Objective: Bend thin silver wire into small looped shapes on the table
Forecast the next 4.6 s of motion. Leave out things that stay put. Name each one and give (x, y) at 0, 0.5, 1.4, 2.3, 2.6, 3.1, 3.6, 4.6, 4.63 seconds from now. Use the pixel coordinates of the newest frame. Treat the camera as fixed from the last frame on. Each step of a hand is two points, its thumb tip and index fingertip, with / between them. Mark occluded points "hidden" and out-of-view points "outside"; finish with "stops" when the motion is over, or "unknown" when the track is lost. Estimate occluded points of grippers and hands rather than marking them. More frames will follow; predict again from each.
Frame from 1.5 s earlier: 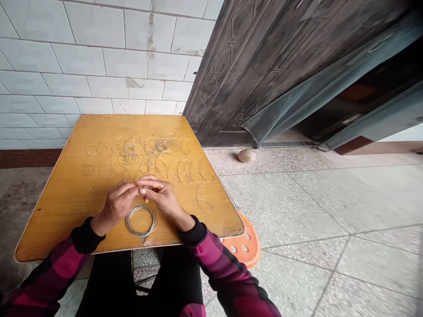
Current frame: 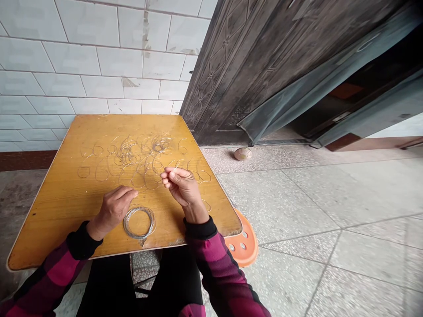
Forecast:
thin silver wire piece: (151, 184) (155, 181) (123, 180) (127, 179) (127, 180) (130, 181) (131, 182) stops
left hand: (129, 195)/(139, 195) (130, 196)/(140, 196) (122, 181)/(123, 182) (123, 181)/(125, 181) (124, 181)/(127, 185) (125, 182)/(127, 185) (127, 183)/(129, 186) (127, 185)/(128, 190) (127, 186)/(129, 190)
right hand: (169, 175)/(167, 171) (177, 165)/(176, 162) (141, 186)/(139, 186) (136, 185)/(127, 177) (136, 186)/(127, 180) (136, 184)/(130, 182) (138, 186)/(132, 184) (139, 184)/(134, 187) (139, 184)/(134, 187)

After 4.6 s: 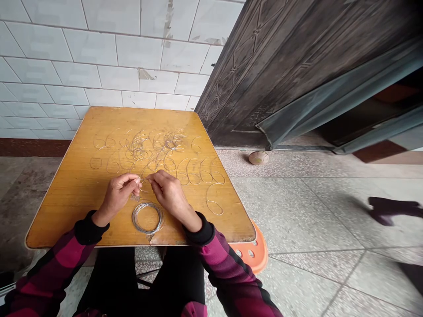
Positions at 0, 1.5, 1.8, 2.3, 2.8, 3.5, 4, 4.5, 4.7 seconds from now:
thin silver wire piece: (144, 179) (192, 204) stops
left hand: (140, 180)/(140, 184) (144, 185)/(145, 184) (143, 184)/(144, 183) (142, 197)/(142, 197) (140, 198)/(140, 200) (140, 198)/(141, 198) (140, 195)/(141, 195) (141, 190)/(140, 186) (142, 187)/(139, 185)
right hand: (151, 180)/(146, 182) (205, 214)/(204, 215) (207, 211)/(206, 210) (150, 230)/(147, 225) (149, 228)/(147, 229) (152, 225)/(149, 222) (140, 225)/(139, 222) (141, 221)/(140, 221) (155, 208)/(152, 209)

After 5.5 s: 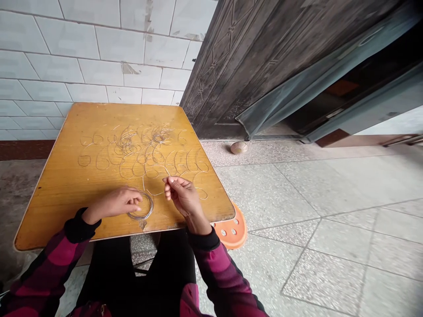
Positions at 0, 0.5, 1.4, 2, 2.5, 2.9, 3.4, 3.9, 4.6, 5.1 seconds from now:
thin silver wire piece: (155, 183) (137, 185) (122, 192) (113, 198) (138, 180) (125, 172) (128, 173) (135, 171) (135, 173) (134, 174)
left hand: (140, 207)/(138, 208) (131, 177)/(132, 178) (117, 167)/(115, 168) (97, 160)/(96, 160) (128, 176)/(129, 171) (125, 172)/(125, 173) (127, 172)/(128, 175) (129, 174)/(132, 177) (133, 177)/(134, 184) (132, 176)/(135, 179)
right hand: (170, 178)/(165, 180) (144, 188)/(140, 182) (137, 228)/(132, 222) (139, 243)/(137, 236) (154, 188)/(153, 183) (150, 188)/(150, 182) (152, 174)/(150, 169) (139, 173)/(133, 170) (139, 174)/(134, 173) (138, 175)/(135, 175)

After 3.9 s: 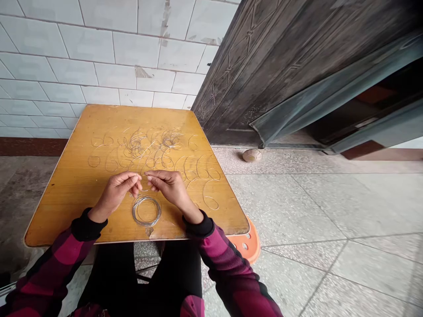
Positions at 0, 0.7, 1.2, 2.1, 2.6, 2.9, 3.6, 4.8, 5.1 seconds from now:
thin silver wire piece: (144, 175) (144, 177) (143, 178) (137, 176) (138, 178) (137, 178) (140, 183) (136, 173) (133, 172)

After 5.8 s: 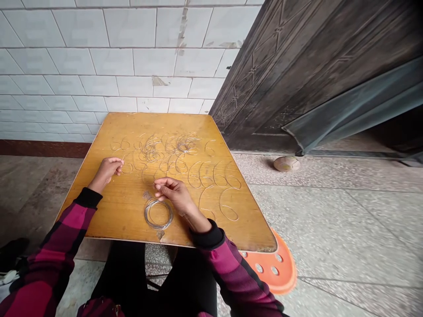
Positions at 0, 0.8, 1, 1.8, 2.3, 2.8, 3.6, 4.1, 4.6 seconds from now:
coil of silver wire: (159, 213) (159, 213) (159, 213) (152, 206) stops
thin silver wire piece: hidden hidden hidden hidden hidden hidden (152, 190) (169, 183) (154, 189)
left hand: (125, 162)/(123, 166) (152, 202)/(149, 204) (150, 203)/(148, 208) (144, 194)/(144, 198) (141, 194)/(141, 197) (140, 197)/(140, 201) (144, 179)/(145, 184) (156, 223)/(153, 223) (151, 187)/(151, 188)
right hand: (156, 186)/(155, 183) (166, 193)/(167, 194) (164, 209)/(163, 205) (155, 218)/(157, 219) (157, 227)/(154, 221) (156, 221)/(156, 221) (155, 205)/(154, 206) (175, 183)/(170, 184) (157, 197)/(152, 193)

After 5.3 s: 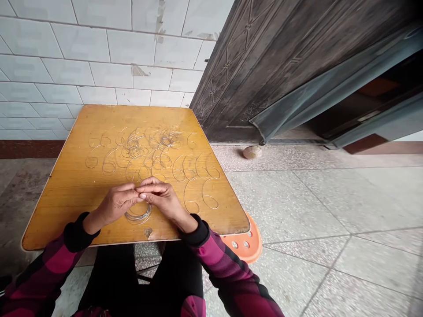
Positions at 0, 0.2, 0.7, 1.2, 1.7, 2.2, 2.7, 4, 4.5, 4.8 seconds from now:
thin silver wire piece: (137, 189) (140, 190) (153, 186) (134, 180) (127, 169) (137, 179) (134, 174) (134, 179) (137, 180) (164, 171)
left hand: (141, 198)/(143, 200) (139, 195)/(144, 197) (137, 195)/(142, 197) (130, 185)/(132, 189) (124, 175)/(125, 177) (131, 179)/(132, 183) (131, 180)/(133, 174) (126, 174)/(128, 177) (131, 178)/(132, 176) (131, 182)/(133, 180)
right hand: (140, 197)/(137, 191) (145, 190)/(142, 189) (170, 174)/(169, 173) (191, 160)/(191, 159) (142, 193)/(140, 184) (144, 180)/(140, 178) (142, 182)/(133, 174) (136, 179)/(134, 175) (139, 176)/(136, 174) (169, 175)/(165, 167)

